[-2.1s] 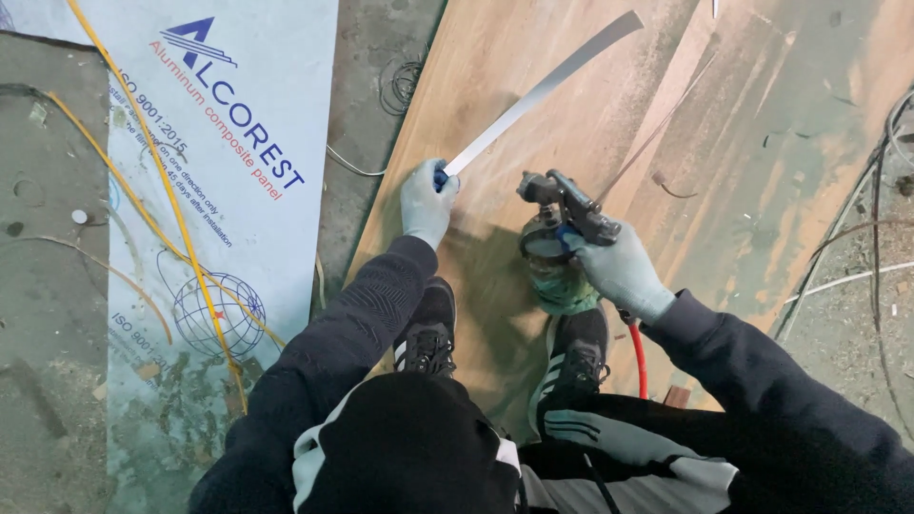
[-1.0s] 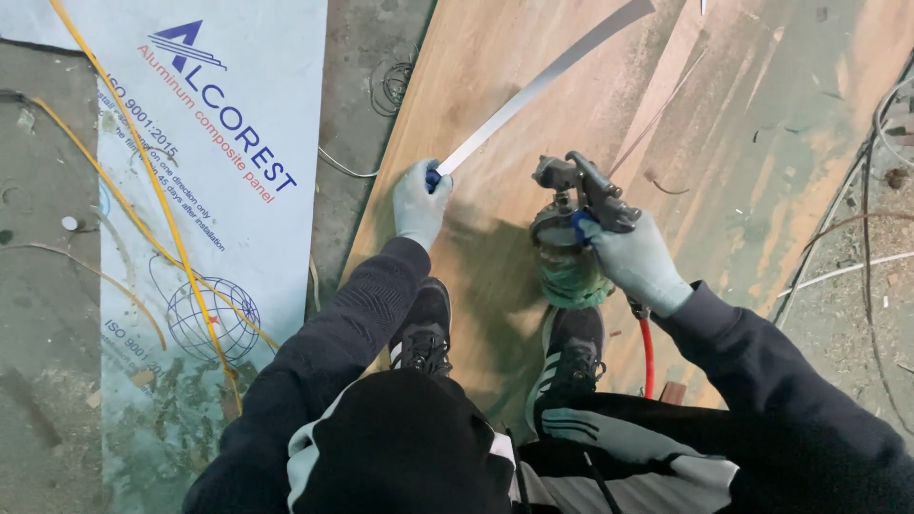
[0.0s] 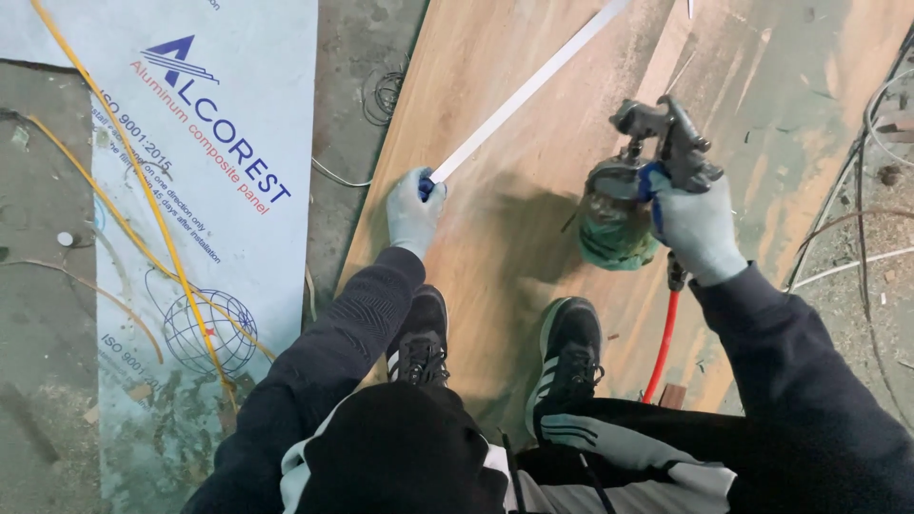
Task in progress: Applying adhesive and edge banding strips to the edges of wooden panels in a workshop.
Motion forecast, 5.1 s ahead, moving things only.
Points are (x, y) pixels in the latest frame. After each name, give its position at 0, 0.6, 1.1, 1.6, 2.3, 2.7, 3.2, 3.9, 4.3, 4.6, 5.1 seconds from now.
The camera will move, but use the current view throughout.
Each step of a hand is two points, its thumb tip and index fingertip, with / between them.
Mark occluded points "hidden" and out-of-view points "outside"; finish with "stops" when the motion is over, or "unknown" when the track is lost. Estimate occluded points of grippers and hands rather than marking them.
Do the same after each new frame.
white edge banding strip: (527, 90) (543, 78) stops
metal spray gun with green canister and red hose: (637, 183) (630, 184) (624, 195) (670, 163) (691, 141) (710, 118) (704, 110) (692, 122) (689, 124) (596, 203) (579, 219)
left hand: (445, 183)/(430, 170) (447, 183)/(432, 169) (448, 183)/(433, 169) (448, 183)/(434, 170) (449, 185)/(434, 172) (448, 184)/(434, 172) (449, 185)/(434, 171) (448, 185)/(434, 170) (450, 187)/(429, 165) (409, 173)/(398, 162) (384, 175)/(375, 165)
right hand: (633, 163)/(633, 171) (630, 173)/(632, 183) (660, 152)/(658, 164) (683, 134)/(682, 149) (714, 106)/(710, 128) (727, 102)/(719, 120) (723, 85)/(713, 112) (707, 101)/(704, 126) (705, 103)/(700, 127) (597, 181)/(596, 190) (582, 204)/(582, 211)

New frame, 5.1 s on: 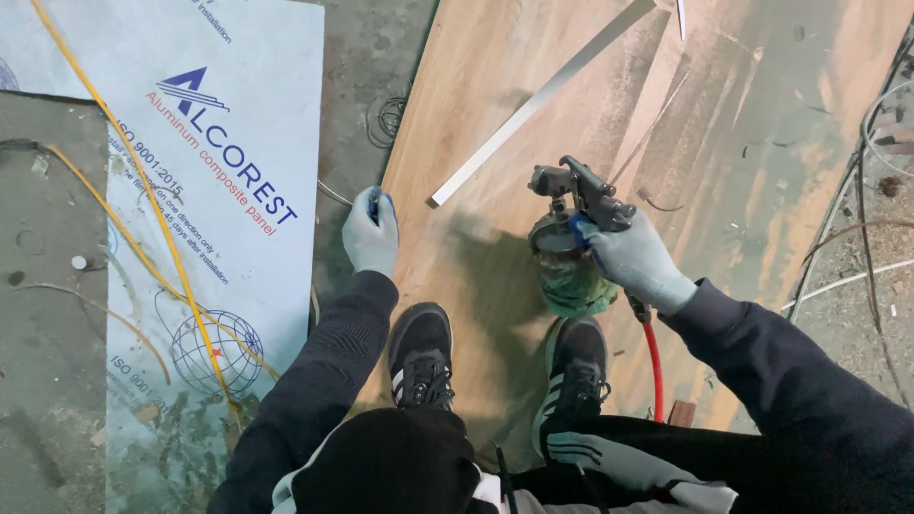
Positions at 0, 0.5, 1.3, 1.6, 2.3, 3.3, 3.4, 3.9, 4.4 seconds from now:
metal spray gun with green canister and red hose: (574, 236) (564, 245) (606, 211) (670, 153) (778, 170) (779, 237) stops
left hand: (384, 195)/(376, 187) (391, 193)/(383, 184) (394, 194)/(389, 186) (396, 197)/(391, 189) (379, 204)/(375, 195) (364, 210)/(357, 193) (352, 229)/(344, 211) unknown
right hand: (577, 221)/(577, 228) (562, 232)/(568, 238) (618, 187)/(623, 210) (693, 137)/(690, 165) (813, 156)/(837, 139) (793, 324)/(837, 307) (824, 356)/(872, 345) outside unknown

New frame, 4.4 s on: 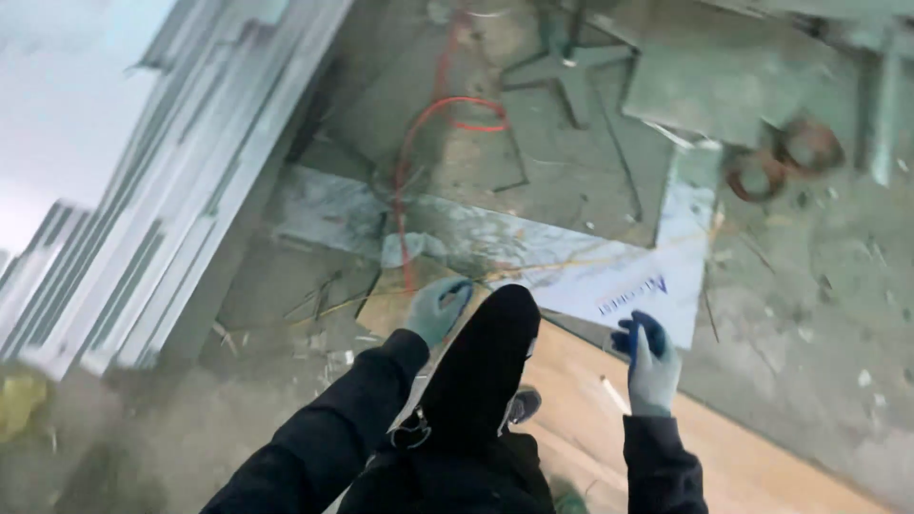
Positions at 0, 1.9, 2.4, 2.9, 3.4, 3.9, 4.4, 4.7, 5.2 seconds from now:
white square panel with two black rings: hidden (86, 146) (183, 179) (476, 288) (656, 459) outside outside outside outside
left hand: (472, 289)/(470, 279) (134, 201)/(127, 206) (147, 261)/(152, 251) (391, 303)/(407, 274) (604, 389)/(603, 385) (721, 485)/(711, 478) (693, 492)/(689, 491) (694, 488)/(688, 495) (668, 488)/(664, 480)

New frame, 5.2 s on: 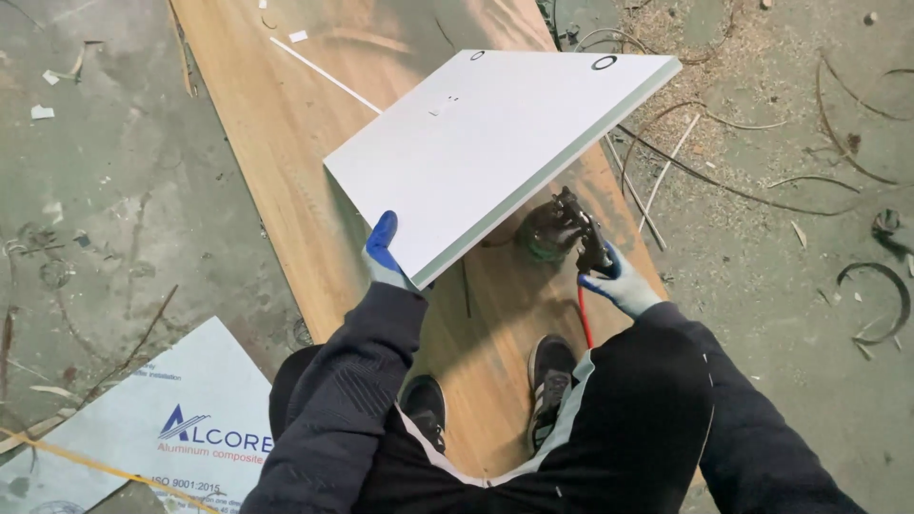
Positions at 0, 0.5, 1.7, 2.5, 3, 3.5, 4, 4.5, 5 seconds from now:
metal spray gun with green canister and red hose: (563, 231) (561, 236) (612, 283) (578, 316) (560, 323) (558, 326) stops
white square panel with two black rings: (478, 150) (477, 158) (506, 135) (501, 138) stops
left hand: (396, 211)/(395, 202) (404, 204)/(416, 212) (425, 189)/(443, 187) (436, 178)/(451, 176) (431, 176)/(445, 174) (429, 174)/(448, 172) (435, 163)/(442, 174) (430, 171)/(447, 169) (429, 173)/(447, 171)
right hand: (573, 280)/(594, 235) (574, 230)/(579, 233) (632, 295)/(625, 270) (588, 312)/(581, 306) (562, 312)/(557, 317) (558, 314)/(561, 315) (554, 322)/(551, 314) (548, 311)/(537, 313) (546, 314)/(543, 318)

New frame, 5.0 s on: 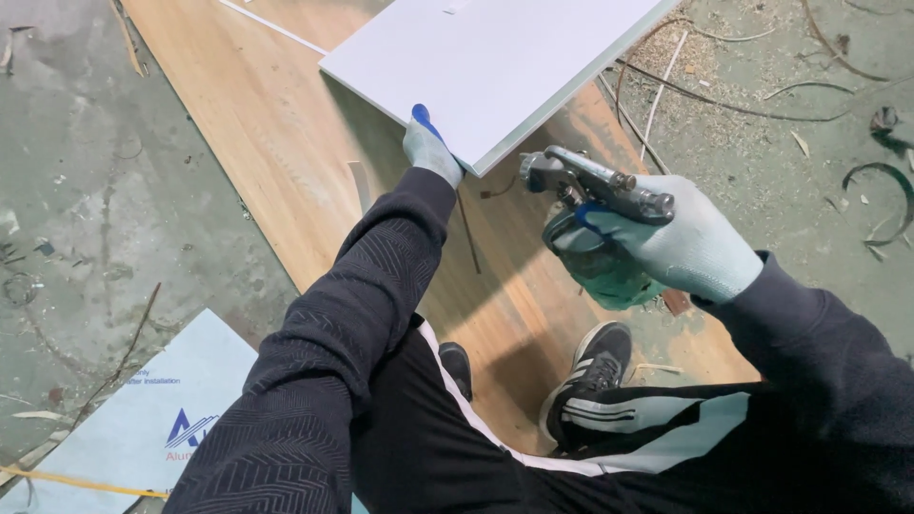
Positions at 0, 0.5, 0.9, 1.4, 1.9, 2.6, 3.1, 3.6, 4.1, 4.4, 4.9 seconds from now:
metal spray gun with green canister and red hose: (597, 226) (599, 222) (635, 197) (631, 200) (636, 194) (671, 167) (664, 166) (671, 161) (683, 150) (686, 147) (698, 140)
left hand: (422, 107)/(440, 105) (419, 107)/(439, 102) (416, 106)/(437, 104) (414, 107)/(432, 105) (413, 107)/(432, 102) (406, 110)/(427, 102) (403, 108)/(419, 102) (392, 109)/(415, 102) (390, 109)/(409, 106) (387, 111)/(404, 105) (379, 113)/(397, 105)
right hand: (583, 213)/(579, 222) (594, 212)/(597, 222) (632, 177)/(630, 189) (623, 183)/(617, 186) (628, 169)/(622, 181) (674, 139)/(666, 85) (656, 138)/(649, 131) (668, 127)/(651, 82) (680, 115)/(672, 56) (681, 116)/(680, 123) (689, 108)/(694, 120)

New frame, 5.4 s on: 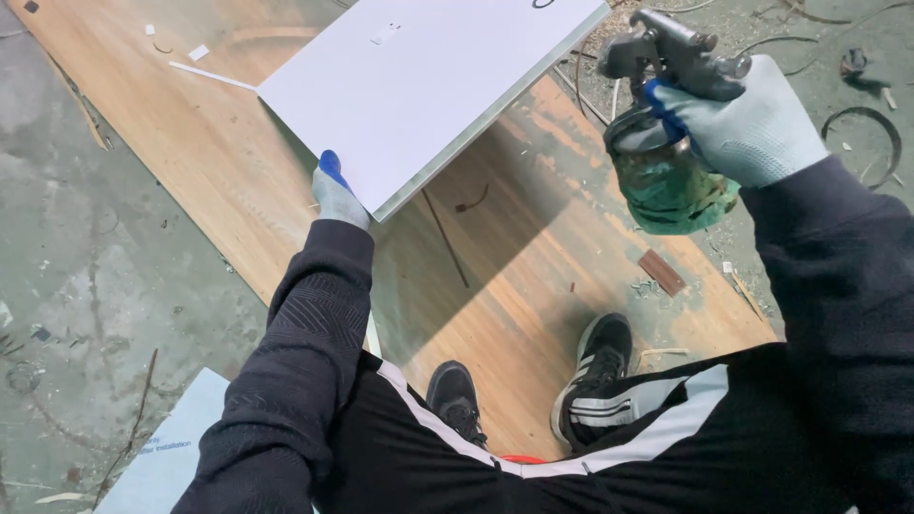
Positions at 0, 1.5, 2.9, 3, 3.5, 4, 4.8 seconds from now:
metal spray gun with green canister and red hose: (665, 124) (712, 102) (635, 146) (625, 151) (582, 179) (535, 211) (704, 261)
white square panel with two black rings: (418, 83) (416, 86) (423, 83) (426, 82) (427, 76) (430, 72) (414, 56)
left hand: (331, 153)/(348, 144) (329, 156)/(346, 145) (337, 154)/(354, 140) (342, 152)/(356, 137) (352, 147)/(370, 132) (357, 124)/(365, 141) (347, 130)/(332, 133)
right hand: (652, 86)/(670, 116) (713, 34)/(719, 65) (621, 106)/(619, 109) (607, 113)/(609, 122) (557, 152)/(560, 168) (497, 209)/(510, 210) (687, 246)/(684, 251)

